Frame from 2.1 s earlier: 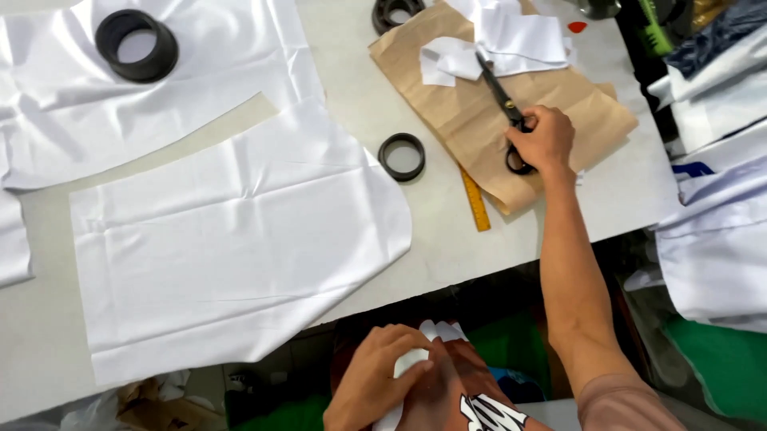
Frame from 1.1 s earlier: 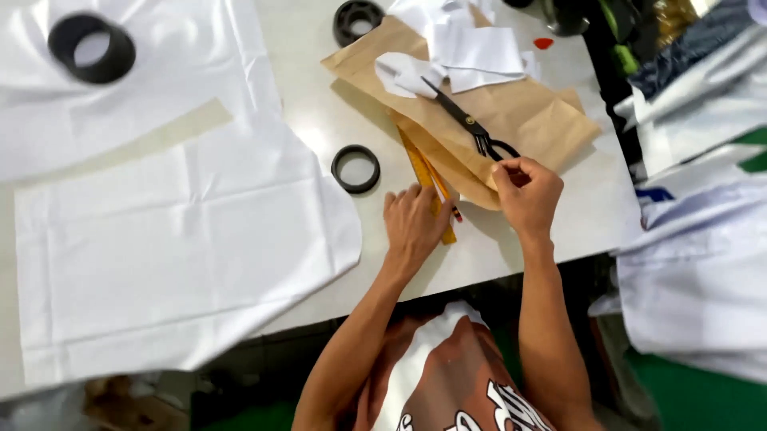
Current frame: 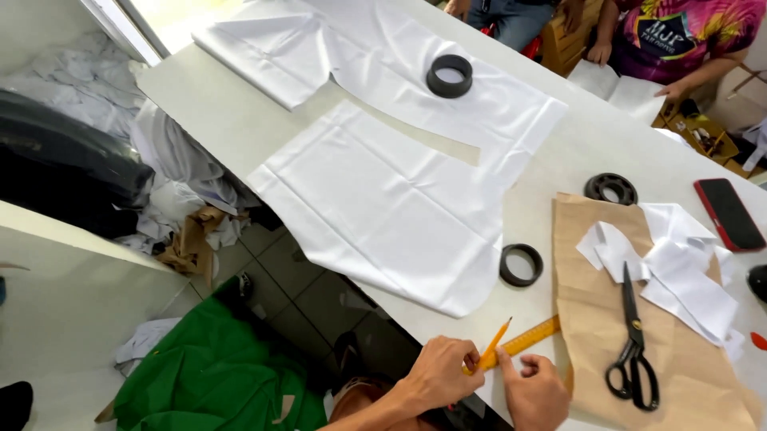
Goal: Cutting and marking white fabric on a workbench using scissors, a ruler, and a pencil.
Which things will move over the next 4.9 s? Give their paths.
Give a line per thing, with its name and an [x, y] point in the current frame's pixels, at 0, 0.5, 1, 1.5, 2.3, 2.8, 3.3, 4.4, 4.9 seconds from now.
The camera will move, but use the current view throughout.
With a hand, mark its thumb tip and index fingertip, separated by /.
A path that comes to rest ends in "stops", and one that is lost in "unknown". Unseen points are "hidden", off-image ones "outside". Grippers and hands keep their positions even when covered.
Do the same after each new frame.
yellow wooden ruler: [518, 344] [510, 321] [502, 297] [285, 192] [310, 124] [315, 116] stops
yellow pencil with red eraser: [494, 344] [387, 329] [322, 273] [337, 220] [355, 157] [361, 155] [363, 162] stops
left hand: [477, 371]/[474, 367] [391, 338]/[393, 333] [329, 279]/[328, 277] [326, 234]/[328, 226] [305, 128]/[306, 136] [313, 132]/[305, 122] [326, 144]/[312, 130] stops

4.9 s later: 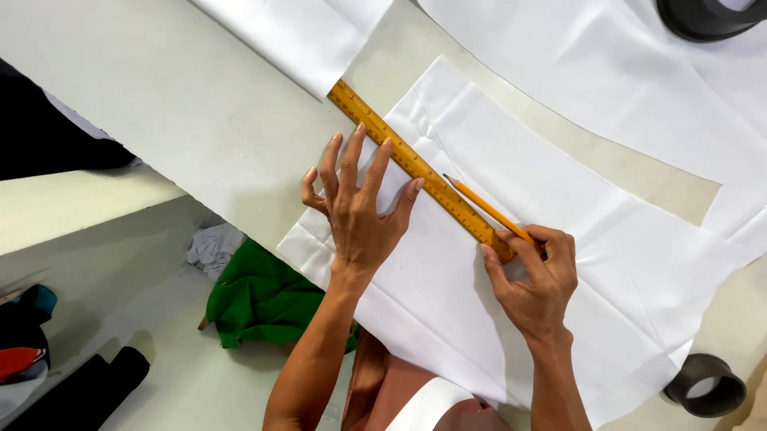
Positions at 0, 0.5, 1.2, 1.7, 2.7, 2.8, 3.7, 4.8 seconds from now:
yellow pencil with red eraser: [488, 208] [487, 207] [492, 210] [686, 130] [632, 83] [633, 81] [665, 87] [586, 138]
cut white fabric panel: [497, 249] [497, 249] [497, 249] [497, 249] [497, 249] [497, 249] [497, 249] [479, 245]
right hand: [487, 246]/[500, 235] [488, 245]/[501, 235] [492, 246]/[505, 232] [695, 199]/[698, 146] [671, 54]/[625, 80] [668, 54]/[624, 76] [703, 53]/[662, 85] [546, 158]/[566, 156]

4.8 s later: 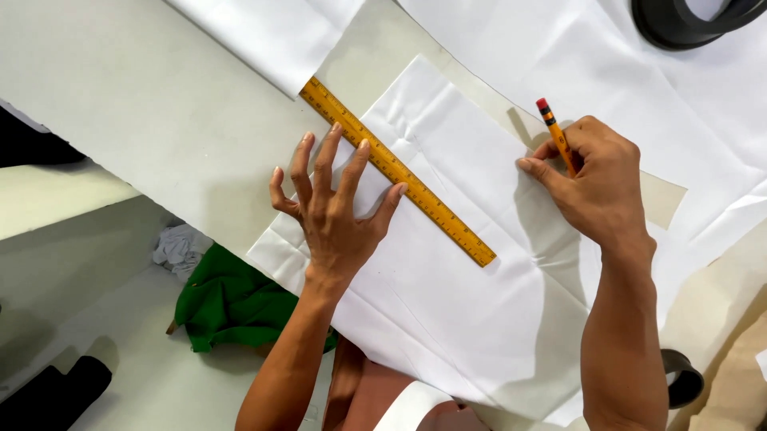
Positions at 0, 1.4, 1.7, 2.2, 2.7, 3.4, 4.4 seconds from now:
yellow pencil with red eraser: [561, 144] [541, 135] [567, 103] [652, 76] [618, 94] [589, 149] [650, 175]
right hand: [522, 163]/[541, 162] [516, 133]/[538, 170] [541, 79]/[518, 126] [653, 40]/[611, 97] [626, 56]/[591, 111] [576, 136]/[544, 151] [664, 175]/[637, 160]

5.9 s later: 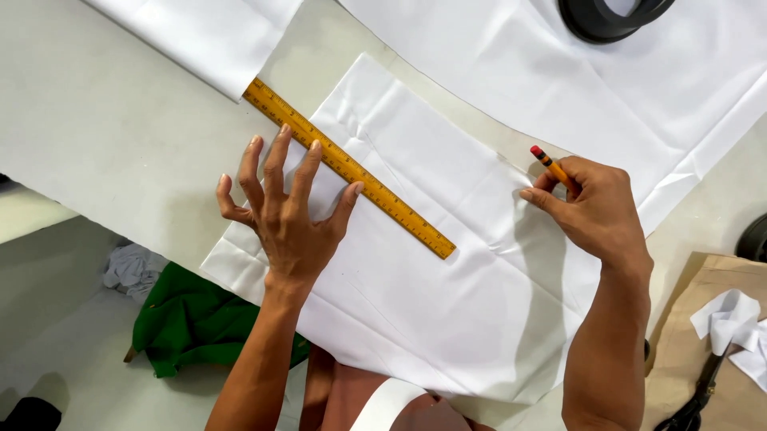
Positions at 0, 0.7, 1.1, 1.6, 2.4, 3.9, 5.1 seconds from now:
yellow pencil with red eraser: [560, 175] [532, 160] [534, 120] [654, 140] [706, 162] [603, 156] [505, 109]
right hand: [521, 193]/[541, 199] [509, 141]/[488, 171] [532, 91]/[504, 130] [639, 106]/[616, 140] [737, 130]/[677, 162] [602, 143]/[584, 156] [473, 111]/[463, 124]

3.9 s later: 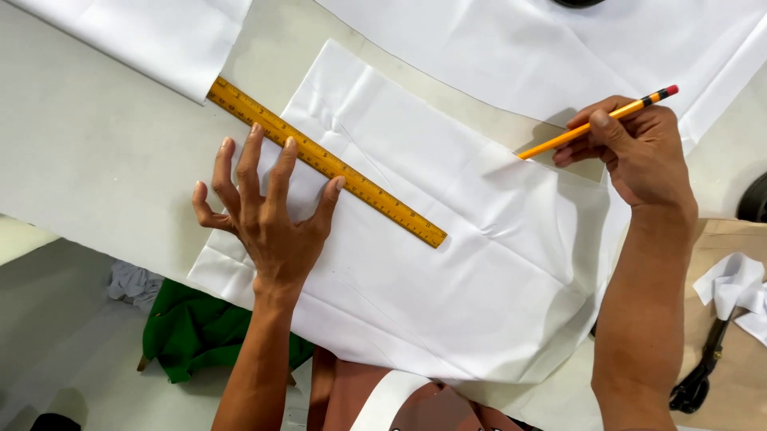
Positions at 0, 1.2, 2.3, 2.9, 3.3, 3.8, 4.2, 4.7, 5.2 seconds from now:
yellow pencil with red eraser: [593, 125] [485, 83] [470, 95] [473, 109] [470, 100] [458, 74] [425, 38] [408, 29] [432, 66]
cut white fabric panel: [407, 233] [394, 236] [392, 230] [391, 230] [389, 232] [387, 232] stops
right hand: [591, 112]/[573, 127] [451, 89]/[443, 104] [433, 107]/[420, 104] [432, 118]/[422, 115] [427, 106]/[421, 108] [421, 83]/[414, 93] [387, 49]/[389, 71] [368, 37]/[365, 55] [391, 68]/[385, 80]

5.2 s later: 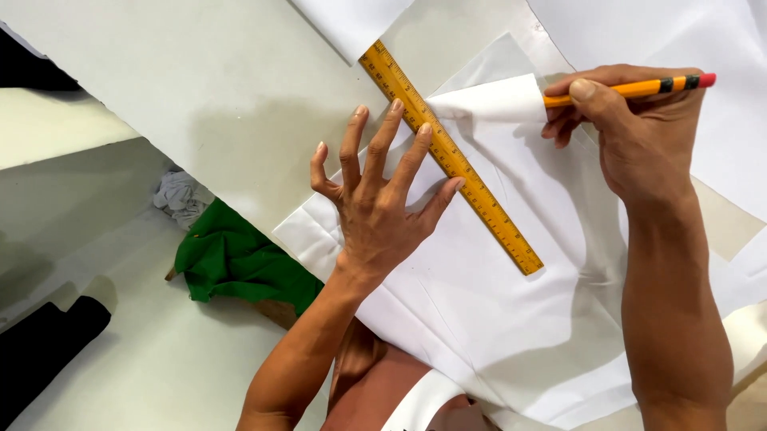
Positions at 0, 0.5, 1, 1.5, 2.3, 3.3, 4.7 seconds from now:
yellow pencil with red eraser: [623, 92] [657, 122] [622, 93] [617, 99] [762, 149] [588, 236] [556, 277]
left hand: [461, 172]/[431, 130] [462, 174]/[431, 129] [461, 172]/[429, 132] [462, 173]/[429, 131] [461, 173]/[428, 132] [458, 175]/[426, 135] [505, 52]/[488, 31]
right hand: [571, 80]/[554, 91] [595, 115]/[582, 129] [573, 80]/[557, 81] [566, 82]/[547, 91] outside/[764, 116] [498, 214]/[513, 198] [500, 240]/[516, 231]

